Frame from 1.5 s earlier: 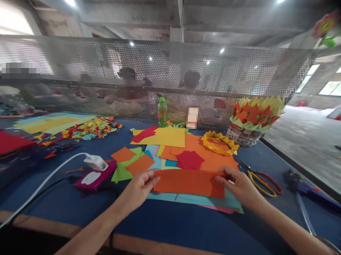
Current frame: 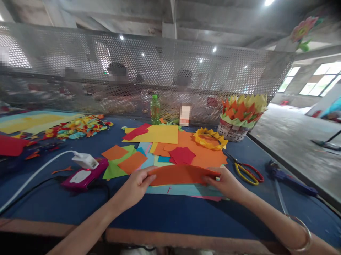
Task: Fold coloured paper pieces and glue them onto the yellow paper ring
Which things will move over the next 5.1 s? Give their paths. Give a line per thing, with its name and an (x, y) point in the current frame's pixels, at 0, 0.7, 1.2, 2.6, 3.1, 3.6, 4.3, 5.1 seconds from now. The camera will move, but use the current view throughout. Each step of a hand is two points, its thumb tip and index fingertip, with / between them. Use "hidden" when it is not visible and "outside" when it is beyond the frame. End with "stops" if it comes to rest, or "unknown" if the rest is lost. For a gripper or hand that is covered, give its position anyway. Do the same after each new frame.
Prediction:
orange paper strip: (182, 175) (180, 172) (182, 175) (136, 133) (172, 150) (194, 158) (189, 160) (190, 161)
red paper square: (182, 155) (182, 155) (182, 155) (180, 160) (182, 162) (176, 162) (175, 164) (175, 159)
left hand: (159, 177)/(162, 172) (158, 173)/(159, 175) (159, 179)/(160, 175) (114, 159)/(112, 157) (154, 155)/(156, 155) (179, 159)/(179, 159) (175, 171)/(178, 164) (172, 158)/(172, 162)
right hand: (201, 178)/(203, 184) (203, 172)/(206, 184) (202, 179)/(203, 182) (185, 163)/(185, 157) (205, 159)/(197, 153) (192, 171)/(181, 163) (197, 172)/(181, 164) (202, 156)/(202, 148)

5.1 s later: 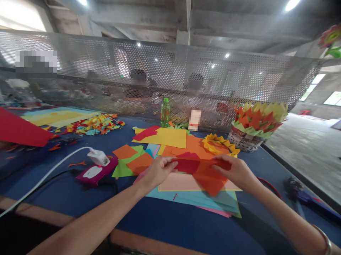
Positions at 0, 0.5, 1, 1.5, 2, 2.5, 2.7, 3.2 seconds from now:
orange paper strip: (199, 168) (197, 170) (202, 156) (196, 170) (196, 172) (194, 164) (188, 158) (185, 156)
red paper square: (186, 166) (182, 167) (172, 178) stops
left hand: (181, 163)/(180, 167) (178, 164)/(178, 162) (167, 153)/(166, 146) (176, 167)/(177, 163) (176, 162)/(175, 161) (194, 159)/(195, 159) (183, 148)/(184, 148) (181, 151)/(178, 151)
right hand: (212, 165)/(212, 155) (211, 174)/(206, 173) (212, 166)/(209, 169) (213, 177)/(207, 175) (211, 181)/(210, 182) (205, 182)/(201, 180) (209, 172)/(204, 175) (209, 170)/(209, 180)

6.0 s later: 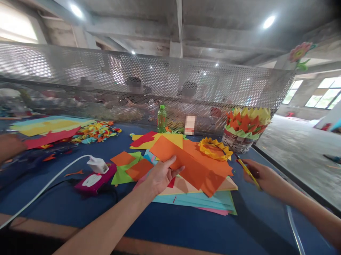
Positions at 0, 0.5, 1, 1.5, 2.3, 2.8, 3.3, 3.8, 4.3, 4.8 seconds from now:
orange paper strip: (180, 161) (174, 155) (173, 154) (173, 154) stops
scissors with yellow and red handles: (246, 170) (212, 166) (215, 170) (218, 174) (216, 178) (217, 176) stops
left hand: (176, 156)/(176, 153) (171, 152)/(170, 149) (171, 150)/(170, 150) (172, 151)/(169, 151) (173, 151)/(171, 151) (172, 149)/(169, 149) (173, 148)/(170, 148) stops
right hand: (240, 175)/(236, 163) (205, 164)/(202, 164) (209, 175)/(206, 170) (210, 180)/(205, 175) (207, 187)/(206, 178) (206, 183)/(209, 175) (205, 183)/(210, 175) (206, 184)/(211, 178) (206, 182)/(211, 179) (208, 183)/(214, 182)

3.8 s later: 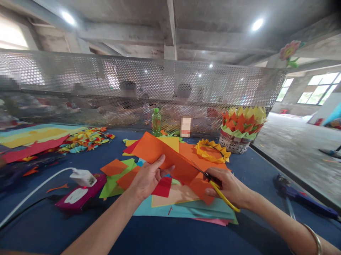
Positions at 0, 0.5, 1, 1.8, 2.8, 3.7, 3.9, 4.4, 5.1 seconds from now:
orange paper strip: (167, 157) (166, 157) (166, 157) (169, 161) (169, 160) (173, 164) stops
left hand: (166, 155)/(163, 155) (167, 155)/(163, 154) (166, 155)/(164, 153) (169, 157)/(167, 159) (169, 157)/(166, 159) (174, 161)/(172, 166) (173, 161)/(171, 165) (173, 161)/(170, 168) (174, 162)/(169, 170)
right hand: (203, 192)/(208, 184) (203, 190)/(209, 185) (205, 190)/(212, 188) (205, 198)/(212, 192) (204, 195)/(213, 191) (203, 198)/(211, 192) (203, 198)/(214, 193) (203, 197)/(214, 193) (204, 199)/(211, 193)

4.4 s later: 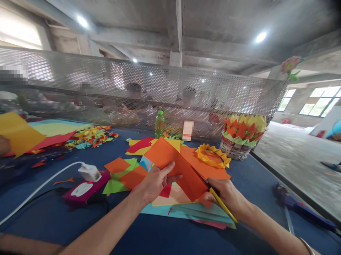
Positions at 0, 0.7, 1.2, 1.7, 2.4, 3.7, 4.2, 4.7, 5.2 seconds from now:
orange paper strip: (176, 167) (176, 168) (176, 166) (176, 167) (176, 168) (180, 170) (180, 171) (181, 172) (184, 177)
left hand: (176, 162)/(173, 169) (177, 163)/(172, 170) (176, 162)/(172, 170) (177, 163)/(170, 174) (177, 163)/(170, 174) (182, 168)/(180, 176) (182, 169)/(181, 172) (182, 167)/(180, 174) (186, 173)/(188, 175)
right hand: (203, 198)/(214, 196) (204, 200)/(211, 195) (202, 200)/(211, 194) (201, 197)/(205, 188) (200, 197)/(206, 189) (200, 198)/(210, 193) (202, 199)/(212, 196) (201, 200)/(213, 197) (200, 202)/(210, 197)

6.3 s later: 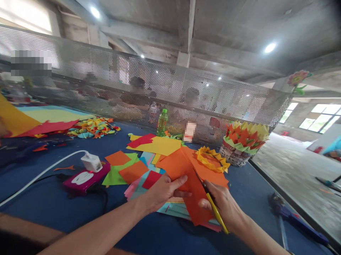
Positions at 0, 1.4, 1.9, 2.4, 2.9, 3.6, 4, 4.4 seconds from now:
orange paper strip: (188, 182) (192, 187) (193, 188) (193, 191) (194, 191) (195, 193) (194, 194) (196, 196)
left hand: (190, 177)/(194, 177) (195, 183)/(199, 182) (194, 183)/(199, 180) (195, 186)/(199, 181) (195, 187)/(200, 185) (196, 190)/(202, 193) (196, 191)/(203, 193) (198, 194)/(203, 193)

